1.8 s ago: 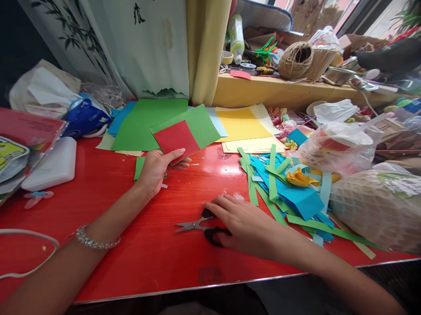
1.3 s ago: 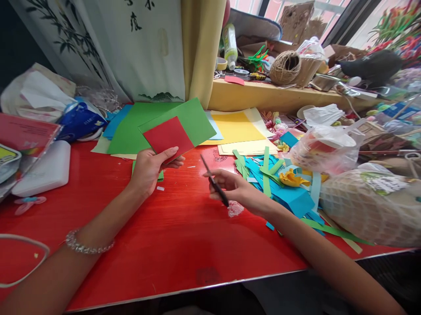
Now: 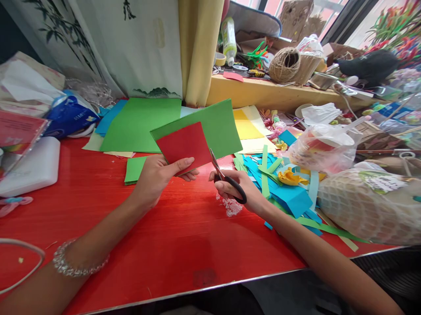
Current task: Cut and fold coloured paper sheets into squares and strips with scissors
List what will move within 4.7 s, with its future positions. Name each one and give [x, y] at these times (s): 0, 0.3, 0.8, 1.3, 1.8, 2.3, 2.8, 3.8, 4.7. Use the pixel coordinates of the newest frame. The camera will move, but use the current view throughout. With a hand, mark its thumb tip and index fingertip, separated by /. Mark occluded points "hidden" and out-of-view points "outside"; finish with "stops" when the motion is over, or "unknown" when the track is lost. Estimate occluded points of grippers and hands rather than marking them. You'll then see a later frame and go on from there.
red paper square: [185, 148] [186, 148] [188, 152] [189, 153] [190, 156] [191, 158] [193, 159] [196, 163] [198, 165]
folded green paper sheet: [209, 130] [211, 129] [213, 135] [213, 137] [212, 139] [214, 142] [215, 146] [216, 150] [218, 151]
left hand: [193, 160]/[195, 168] [195, 160]/[195, 169] [198, 164]/[197, 176] [198, 164]/[197, 180] [199, 166]/[198, 183] [200, 168]/[198, 185] [201, 169]/[197, 187] [204, 173]/[198, 191] [206, 176]/[197, 195]
right hand: [212, 186]/[216, 188] [211, 187]/[219, 189] [210, 184]/[217, 192] [209, 183]/[218, 192] [211, 182]/[219, 192] [211, 182]/[219, 193] [212, 181]/[219, 193] [210, 180]/[225, 198] [210, 177]/[225, 197]

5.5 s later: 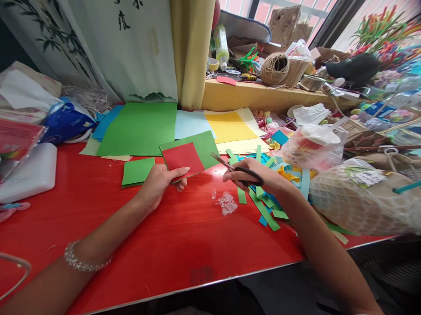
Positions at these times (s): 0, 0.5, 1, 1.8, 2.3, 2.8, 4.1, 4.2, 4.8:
black-handled scissors: [237, 171] [227, 177] [227, 177] [223, 180] stops
red paper square: [184, 161] [187, 162] [195, 169] [196, 171] [196, 170] [195, 170] [197, 175] [196, 173] [200, 179]
folded green paper sheet: [199, 149] [206, 149] [214, 152] [214, 153] [213, 152] [213, 152] [209, 156] [208, 154] [197, 161]
left hand: [190, 168]/[184, 182] [196, 171]/[188, 187] [204, 179]/[196, 197] [204, 180]/[196, 200] [204, 180]/[195, 200] [204, 179]/[195, 199] [206, 182]/[197, 202] [206, 183]/[197, 202] [208, 185]/[199, 203]
right hand: [225, 175]/[233, 186] [215, 177]/[214, 192] [211, 174]/[219, 194] [208, 178]/[217, 193] [206, 177]/[220, 194] [207, 176]/[220, 193] [205, 179]/[220, 192] [205, 178]/[218, 191] [206, 178]/[217, 189]

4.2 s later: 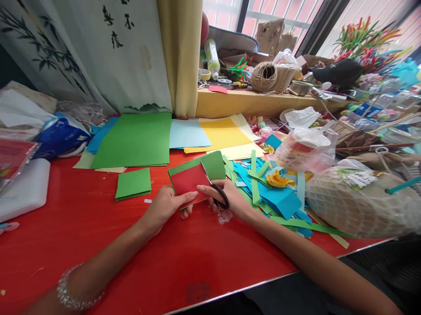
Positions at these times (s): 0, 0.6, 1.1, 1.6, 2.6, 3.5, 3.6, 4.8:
black-handled scissors: [216, 190] [218, 188] [217, 188] [218, 186] [217, 183] [225, 173] [225, 174] [216, 191]
red paper square: [191, 184] [194, 189] [195, 189] [196, 189] [192, 203] [181, 175] [176, 172] [175, 170]
folded green paper sheet: [202, 164] [191, 171] [192, 171] [192, 172] [197, 183] [197, 166] [193, 161] [192, 159]
green paper offcut rectangles: hidden [216, 167] [216, 167] [218, 168] [212, 176] stops
left hand: [201, 193]/[192, 214] [203, 195]/[195, 215] [205, 199]/[195, 217] [204, 199]/[195, 218] [191, 213]/[179, 220] [190, 180]/[189, 182] [185, 176]/[184, 178] [184, 175]/[183, 181]
right hand: [199, 188]/[213, 200] [201, 189]/[212, 199] [201, 187]/[215, 197] [201, 184]/[218, 195] [204, 196]/[207, 183] [211, 177]/[211, 174] [211, 179]/[208, 174] [201, 197]/[204, 200]

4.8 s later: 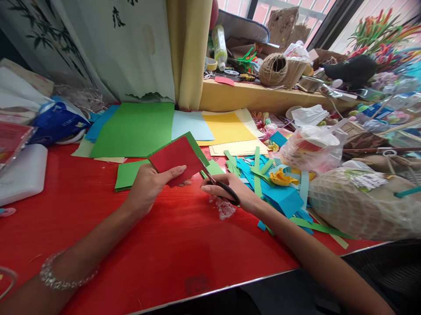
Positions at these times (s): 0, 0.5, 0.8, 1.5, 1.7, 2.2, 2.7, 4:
red paper square: [177, 161] [177, 161] [178, 161] [178, 163] [179, 163] [179, 166] [180, 167] [180, 172]
folded green paper sheet: [195, 151] [196, 151] [196, 151] [196, 153] [197, 153] [196, 154] [197, 157] [198, 160]
left hand: [187, 167]/[185, 174] [187, 168]/[185, 176] [186, 167]/[185, 173] [188, 168]/[186, 175] [188, 168]/[187, 174] [188, 170]/[183, 177] [190, 171]/[184, 182] [191, 176]/[182, 192]
right hand: [203, 190]/[206, 194] [202, 192]/[204, 194] [202, 192]/[204, 194] [201, 191]/[206, 195] [201, 190]/[213, 198] stops

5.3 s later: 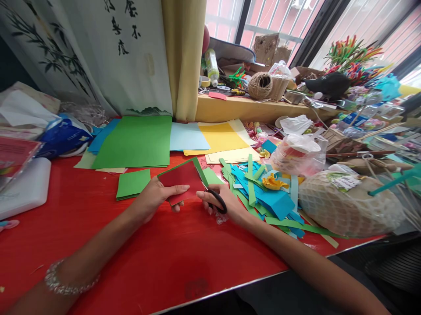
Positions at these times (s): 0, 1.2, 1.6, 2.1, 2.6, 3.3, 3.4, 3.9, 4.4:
red paper square: [182, 182] [185, 185] [186, 186] [188, 188] [187, 188] [189, 191] stops
folded green paper sheet: [197, 171] [198, 173] [199, 173] [198, 174] [193, 174] [189, 175] stops
left hand: [191, 187]/[186, 197] [193, 189]/[187, 205] [195, 191]/[194, 202] [197, 193]/[190, 208] [197, 195]/[194, 202] [199, 196]/[196, 202] [200, 197]/[194, 206] stops
right hand: [196, 194]/[206, 202] [197, 195]/[202, 173] [197, 195]/[197, 180] [198, 194]/[196, 188] [199, 194]/[203, 173] [196, 196]/[211, 202] stops

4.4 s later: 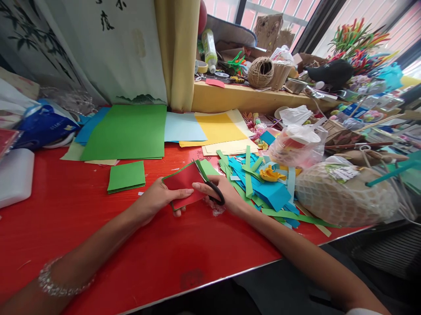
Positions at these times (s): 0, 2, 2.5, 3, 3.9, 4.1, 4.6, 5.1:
black-handled scissors: [210, 186] [217, 170] [225, 170] [224, 170] [227, 161] [230, 158] [243, 157] [257, 143]
red paper square: [184, 185] hidden [125, 170] [140, 181] [169, 202] [171, 205] stops
folded green paper sheet: [184, 170] hidden [129, 183] [129, 175] stops
green paper offcut rectangles: [210, 167] [210, 167] [210, 167] [210, 167] [210, 167] [210, 167] [210, 167] [211, 185]
thin green paper strips: [201, 170] [215, 162] [221, 161] [220, 164] [220, 164] [220, 164] [220, 164] [223, 161]
right hand: [193, 188]/[209, 194] [211, 174]/[218, 167] [231, 172]/[229, 149] [233, 171]/[221, 154] [227, 164]/[226, 161] [229, 161]/[232, 161] [238, 158]/[243, 148] [260, 143]/[262, 137]

